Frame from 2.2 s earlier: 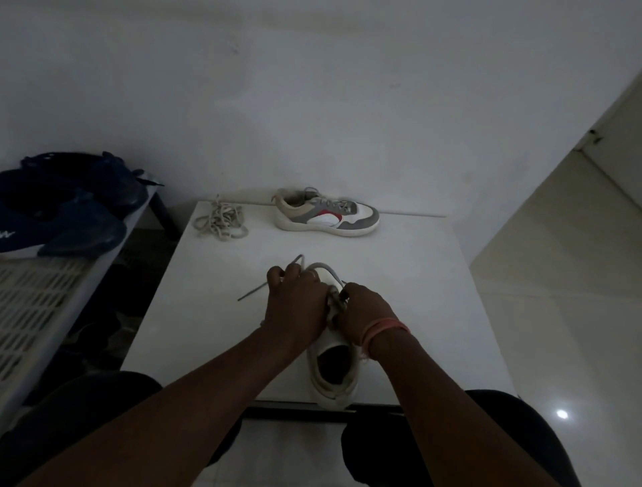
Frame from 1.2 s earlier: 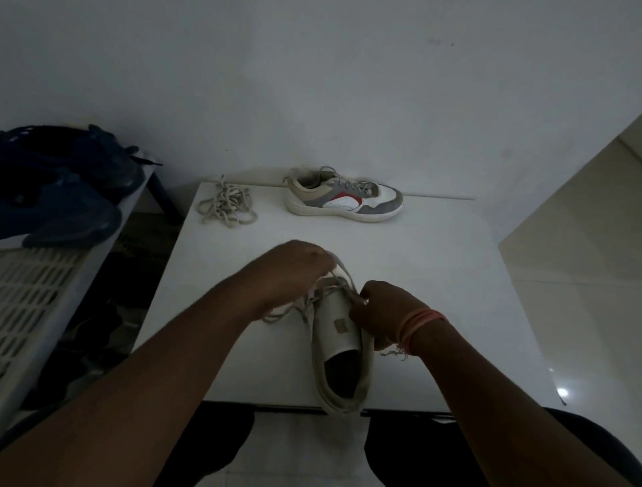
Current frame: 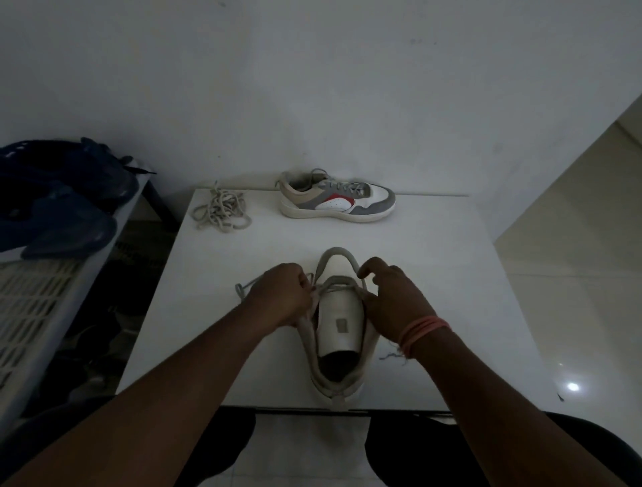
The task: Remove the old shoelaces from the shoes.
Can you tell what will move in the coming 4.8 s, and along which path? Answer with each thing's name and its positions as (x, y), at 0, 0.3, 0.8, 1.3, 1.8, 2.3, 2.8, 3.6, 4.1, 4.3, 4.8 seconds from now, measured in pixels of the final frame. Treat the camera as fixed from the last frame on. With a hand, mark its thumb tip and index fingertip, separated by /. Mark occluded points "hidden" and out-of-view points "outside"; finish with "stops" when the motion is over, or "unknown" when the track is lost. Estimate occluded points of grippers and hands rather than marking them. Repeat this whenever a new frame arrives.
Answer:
white and grey sneaker: (339, 326) (332, 333) (338, 332) (339, 329) (338, 329) (341, 330) (339, 330) (338, 308) stops
grey shoelace: (323, 283) (253, 283) (335, 286) (359, 279) (371, 279) (376, 274) (368, 272) (381, 271) (353, 280) (388, 258) (350, 282)
left hand: (308, 299)/(308, 296) (317, 290)/(319, 287) (320, 295)/(321, 293) (318, 296)/(320, 296) (317, 300)/(320, 299) (317, 298)/(319, 298) (312, 298)/(318, 296) (349, 308)/(336, 285) (351, 306)/(336, 291) (338, 309)/(329, 283) (338, 306)/(323, 290)
right hand: (369, 295)/(358, 274) (332, 294)/(331, 282) (347, 278)/(355, 276) (392, 268)/(403, 265) (418, 271)/(423, 264) (410, 267)/(418, 265) (393, 265)/(399, 262) (392, 242)/(392, 248) (360, 276)/(366, 285) (444, 204)/(440, 232) (356, 286)/(356, 282)

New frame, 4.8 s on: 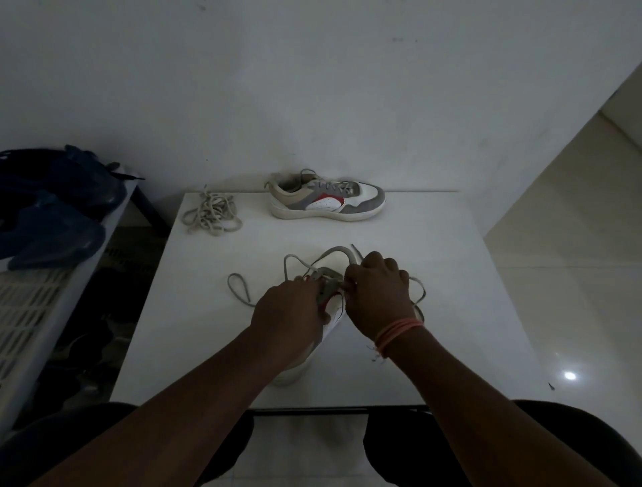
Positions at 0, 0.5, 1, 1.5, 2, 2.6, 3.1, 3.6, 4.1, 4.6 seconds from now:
white and grey sneaker: (328, 306) (327, 307) (326, 304) (325, 303) (324, 304) (331, 300) (313, 319) stops
grey shoelace: (341, 281) (333, 279) (364, 270) (365, 299) (356, 327) (383, 300) (373, 289) (359, 286) (398, 267) (412, 254)
left hand: (329, 305)/(314, 290) (331, 303)/(316, 284) (328, 302)/(316, 280) (329, 301)/(314, 283) (326, 301)/(314, 282) (334, 292)/(326, 271) (363, 328)/(377, 305) (360, 263)/(376, 272) (401, 273)/(402, 265) (421, 270)/(433, 241)
right hand: (347, 284)/(347, 281) (338, 281)/(355, 272) (359, 267)/(376, 254) (358, 245)/(356, 249) (339, 282)/(350, 291) (391, 246)/(397, 253) (392, 306)/(382, 304) (362, 302)/(351, 296) (422, 237)/(378, 261) (413, 256)/(409, 258)

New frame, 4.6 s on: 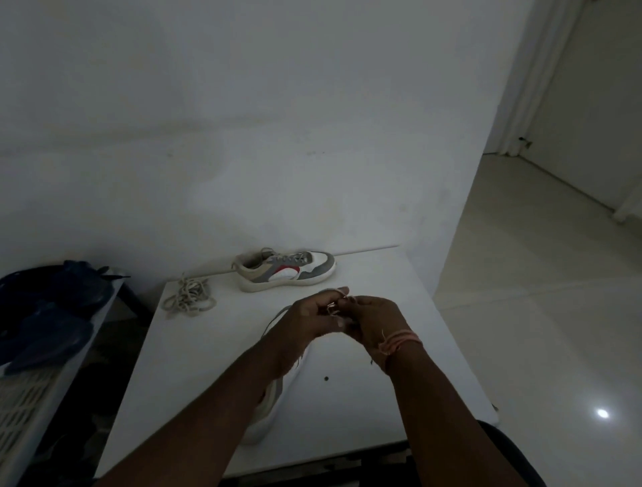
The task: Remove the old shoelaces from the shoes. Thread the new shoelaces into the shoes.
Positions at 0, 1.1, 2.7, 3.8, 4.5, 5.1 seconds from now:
white and grey sneaker: (277, 387) hidden (297, 291) (275, 262) (280, 267) (280, 267)
white and grey sneaker: (285, 270) (285, 270) (290, 266) (285, 338) (285, 364) (288, 367)
grey shoelace: (337, 305) (374, 249) (366, 256) stops
grey shoelace: (286, 258) (286, 258) (286, 258) (287, 328) (288, 338) (282, 344)
left hand: (342, 316)/(351, 292) (370, 239)/(379, 246) (292, 268)/(281, 261) (268, 347)/(268, 332) (275, 366)/(267, 377) (207, 293)/(218, 297)
right hand: (340, 306)/(336, 308) (384, 255)/(375, 253) (305, 292)/(305, 292) (269, 265)/(280, 261) (290, 355)/(299, 356) (351, 262)/(344, 269)

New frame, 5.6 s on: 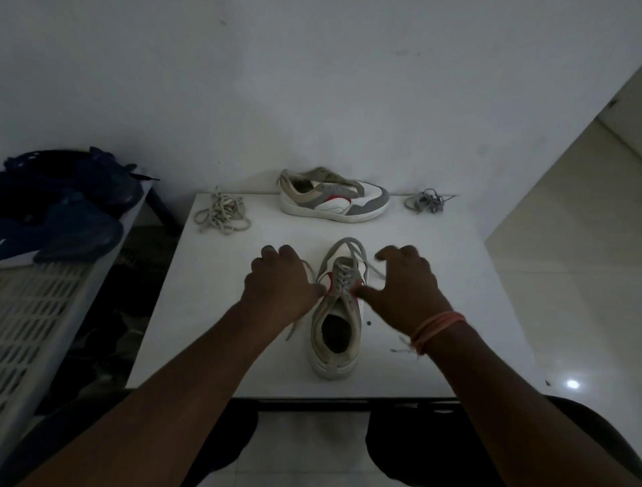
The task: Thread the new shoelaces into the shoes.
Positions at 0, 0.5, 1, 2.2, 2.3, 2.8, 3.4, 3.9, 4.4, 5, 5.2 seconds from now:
grey shoelace: (344, 276) (344, 276) (346, 277) (323, 274) (333, 271) (320, 279) (316, 280) (331, 274) (332, 277) (337, 279) (330, 276)
left hand: (327, 287)/(286, 257) (345, 293)/(337, 277) (324, 299)/(347, 279) (299, 253)/(293, 251) (335, 281)/(329, 256) (298, 233)/(301, 229) (331, 240)/(333, 259) (331, 280)/(288, 261) (319, 303)/(318, 300) (323, 301)/(315, 301) (318, 299)/(314, 301)
right hand: (350, 286)/(377, 259) (348, 295)/(353, 289) (365, 298)/(364, 286) (347, 301)/(355, 283) (347, 299)/(355, 282) (347, 303)/(364, 269) (348, 301)/(355, 276) (346, 296)/(344, 272) (359, 295)/(343, 278) (364, 287)/(366, 269) (332, 299)/(333, 291)

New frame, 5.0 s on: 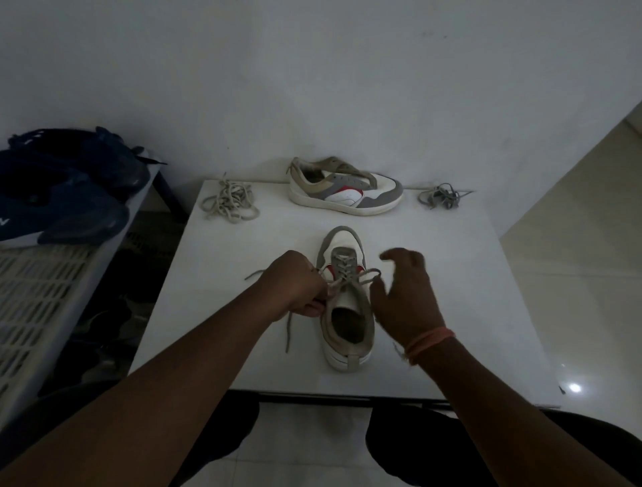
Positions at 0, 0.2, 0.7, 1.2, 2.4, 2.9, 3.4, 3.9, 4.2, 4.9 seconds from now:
grey shoelace: (347, 274) (340, 271) (341, 270) (343, 267) (341, 257) (331, 268) (335, 263) (268, 274) (309, 271) (346, 260)
left hand: (332, 297)/(323, 295) (326, 293)/(322, 296) (330, 294)/(324, 296) (330, 295)/(325, 297) (352, 274)/(355, 263) (302, 245)/(306, 236) (321, 233)/(319, 235) (348, 269)/(350, 267) (299, 214)/(305, 212) (348, 267)/(337, 253)
right hand: (374, 284)/(377, 265) (341, 294)/(342, 286) (345, 293)/(344, 284) (351, 289)/(346, 273) (361, 280)/(372, 284) (361, 279)/(371, 283) (358, 279)/(369, 284) (357, 277)/(367, 283) (359, 279)/(368, 284) (357, 277)/(363, 280)

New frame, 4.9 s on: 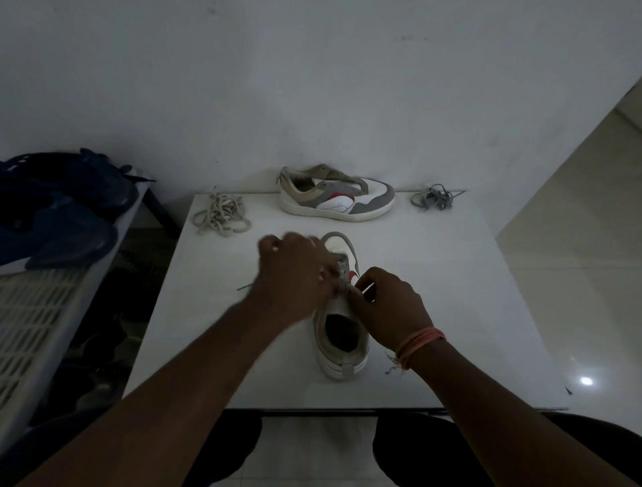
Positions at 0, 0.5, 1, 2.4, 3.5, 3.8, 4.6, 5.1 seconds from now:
white and grey sneaker: (340, 306) (336, 306) (332, 311) (331, 329) stops
grey shoelace: (338, 269) (334, 274) (328, 279) (330, 289) (325, 290) (325, 290) (322, 288) (302, 293)
left hand: (341, 276)/(329, 263) (337, 286)/(304, 266) (316, 298)/(314, 300) (314, 323)/(310, 316) (332, 294)/(318, 288) (308, 298)/(308, 289) (314, 287)/(307, 276) (268, 254)/(259, 255)
right hand: (350, 286)/(357, 289) (338, 291)/(345, 267) (337, 298)/(331, 282) (355, 287)/(360, 273) (338, 304)/(352, 284) (348, 297)/(354, 301) (346, 296)/(356, 303) (343, 300)/(355, 308)

